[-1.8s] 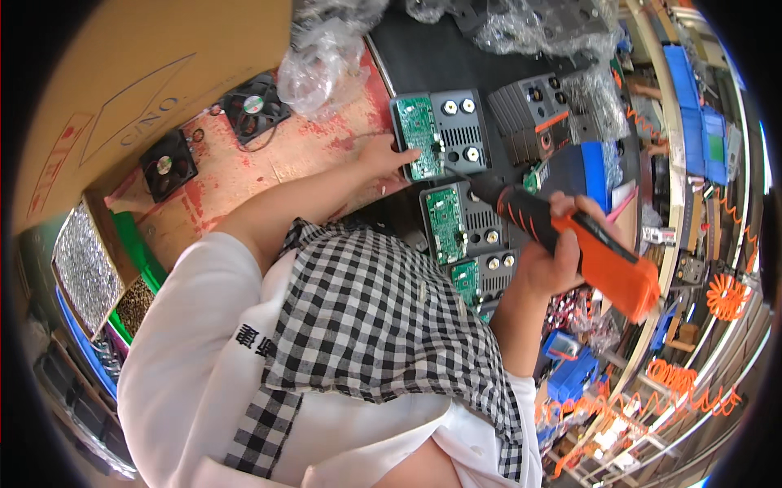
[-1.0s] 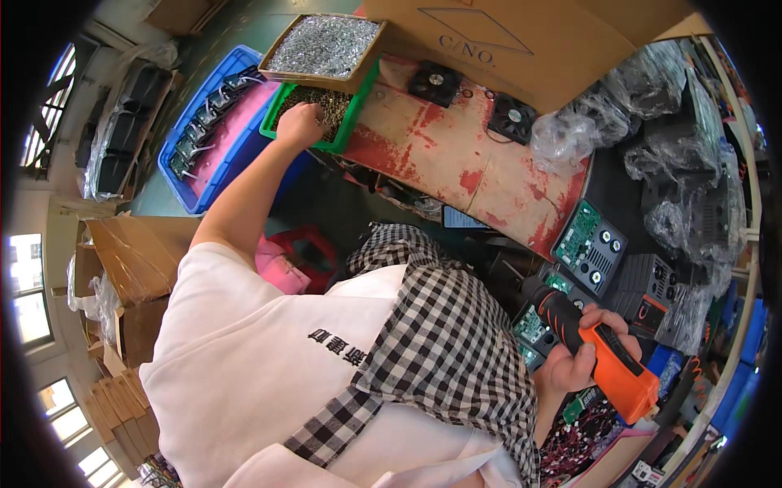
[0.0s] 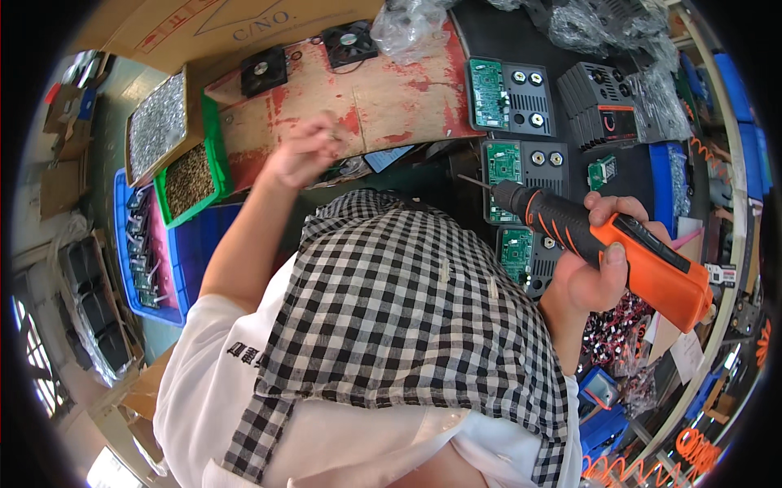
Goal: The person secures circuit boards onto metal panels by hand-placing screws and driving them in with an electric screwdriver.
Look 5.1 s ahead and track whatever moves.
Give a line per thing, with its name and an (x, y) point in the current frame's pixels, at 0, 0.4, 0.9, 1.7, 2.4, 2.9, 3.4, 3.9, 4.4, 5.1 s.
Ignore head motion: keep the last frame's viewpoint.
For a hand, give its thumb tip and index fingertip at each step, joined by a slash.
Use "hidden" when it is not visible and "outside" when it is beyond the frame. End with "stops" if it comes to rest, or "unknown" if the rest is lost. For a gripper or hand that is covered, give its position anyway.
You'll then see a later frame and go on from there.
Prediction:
orange and black electric screwdriver: (601, 244) (619, 229) (621, 223) (595, 183) (577, 175) (632, 186) (632, 159) (622, 125) (611, 108) (604, 74)
left hand: (322, 139)/(330, 128) (443, 147)/(446, 143) (457, 143)/(462, 149) (460, 119)/(453, 138) (464, 121)/(454, 138) (431, 137)/(440, 140) (453, 96)/(451, 105) (447, 87)/(453, 92) (444, 80)/(452, 93) (453, 90)/(440, 93)
right hand: (616, 248)/(651, 223) (643, 239)/(667, 222) (642, 232)/(667, 211) (588, 169)/(614, 159) (538, 161)/(585, 139) (647, 191)/(676, 171) (660, 161)/(675, 137) (648, 122)/(659, 97) (630, 101)/(645, 82) (599, 53)/(604, 35)

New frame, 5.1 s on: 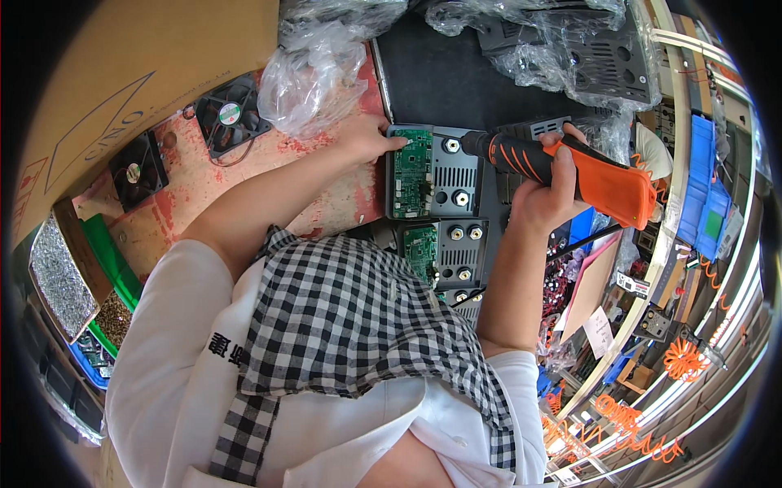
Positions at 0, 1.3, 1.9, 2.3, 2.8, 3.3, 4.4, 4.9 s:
orange and black electric screwdriver: (562, 172) (591, 217) (557, 232) (550, 213) (547, 188) (528, 164) (493, 408) (418, 461)
left hand: (402, 144)/(388, 144) (397, 147)/(383, 144) (383, 136)/(389, 141) (382, 130)/(387, 144) (375, 114)/(377, 135) (401, 152)/(383, 146) (326, 129)/(329, 143) (111, 256)/(132, 257)
right hand: (564, 153)/(575, 133) (585, 193)/(608, 175) (574, 226)/(587, 183) (565, 207)/(580, 170) (545, 169)/(565, 147) (520, 142)/(541, 123) (475, 409)/(530, 390) (412, 466)/(443, 453)

